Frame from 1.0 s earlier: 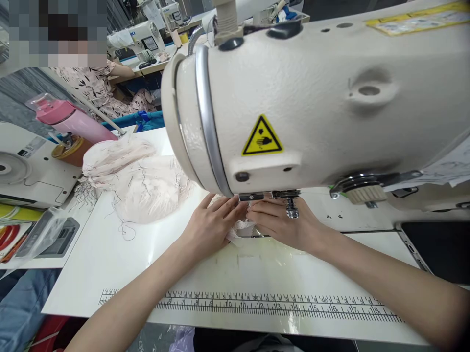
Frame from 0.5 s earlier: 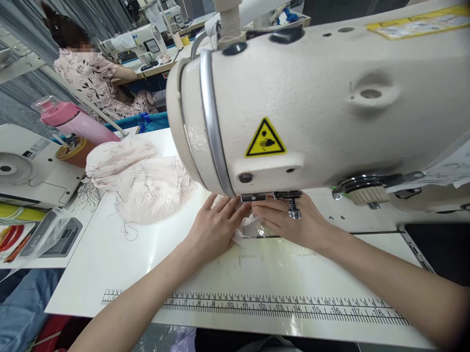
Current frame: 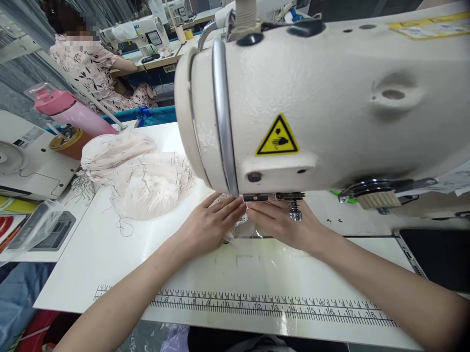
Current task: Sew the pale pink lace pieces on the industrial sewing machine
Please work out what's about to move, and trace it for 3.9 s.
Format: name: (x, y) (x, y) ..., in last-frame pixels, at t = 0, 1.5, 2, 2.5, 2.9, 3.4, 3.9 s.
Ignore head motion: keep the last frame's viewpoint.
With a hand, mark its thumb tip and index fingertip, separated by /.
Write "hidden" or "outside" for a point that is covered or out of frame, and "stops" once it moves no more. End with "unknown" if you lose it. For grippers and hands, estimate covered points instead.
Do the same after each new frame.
pale pink lace piece: (241, 223) (242, 219) (244, 219) (241, 213) (239, 209) (231, 207) (233, 218)
left hand: (226, 223)/(247, 207) (232, 220)/(240, 202) (236, 222)/(243, 200) (233, 218)/(245, 212) (228, 215)/(238, 214) (232, 222)/(221, 235) (232, 230)/(247, 206)

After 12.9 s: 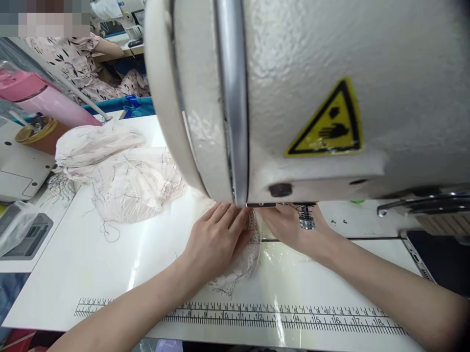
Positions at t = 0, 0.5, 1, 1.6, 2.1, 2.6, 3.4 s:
pale pink lace piece: (239, 254) (237, 251) (238, 253) (229, 220) (230, 215) (225, 210) (225, 208)
left hand: (252, 228)/(252, 207) (252, 226)/(250, 204) (252, 228)/(251, 210) (215, 270)/(222, 260) (240, 234)/(245, 239) (239, 240)/(247, 240) (242, 235)/(247, 236)

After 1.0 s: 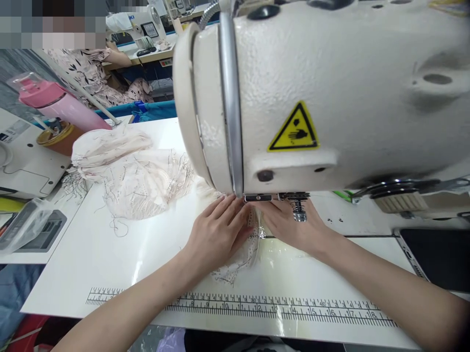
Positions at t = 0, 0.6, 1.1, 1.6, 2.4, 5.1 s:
pale pink lace piece: (239, 246) (230, 216) (232, 211) (227, 207) (228, 205) (226, 200)
left hand: (252, 224)/(251, 207) (218, 259)/(224, 251) (241, 228)/(245, 234) (240, 235)/(247, 235) (243, 230)/(247, 231) (231, 218)/(238, 217)

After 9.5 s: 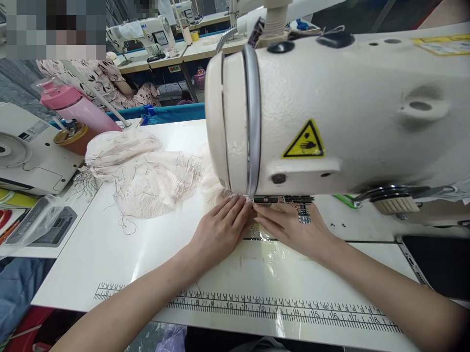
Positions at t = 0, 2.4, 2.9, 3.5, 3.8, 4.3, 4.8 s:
pale pink lace piece: (220, 194) (232, 180) hidden hidden hidden hidden hidden
pale pink lace piece: hidden (159, 188) (233, 222) (248, 252) (243, 246) (237, 244) (240, 239)
left hand: (248, 222)/(252, 205) (153, 195)/(146, 184) (237, 255)/(241, 244) (246, 229)/(256, 210) (241, 222)/(254, 206) stops

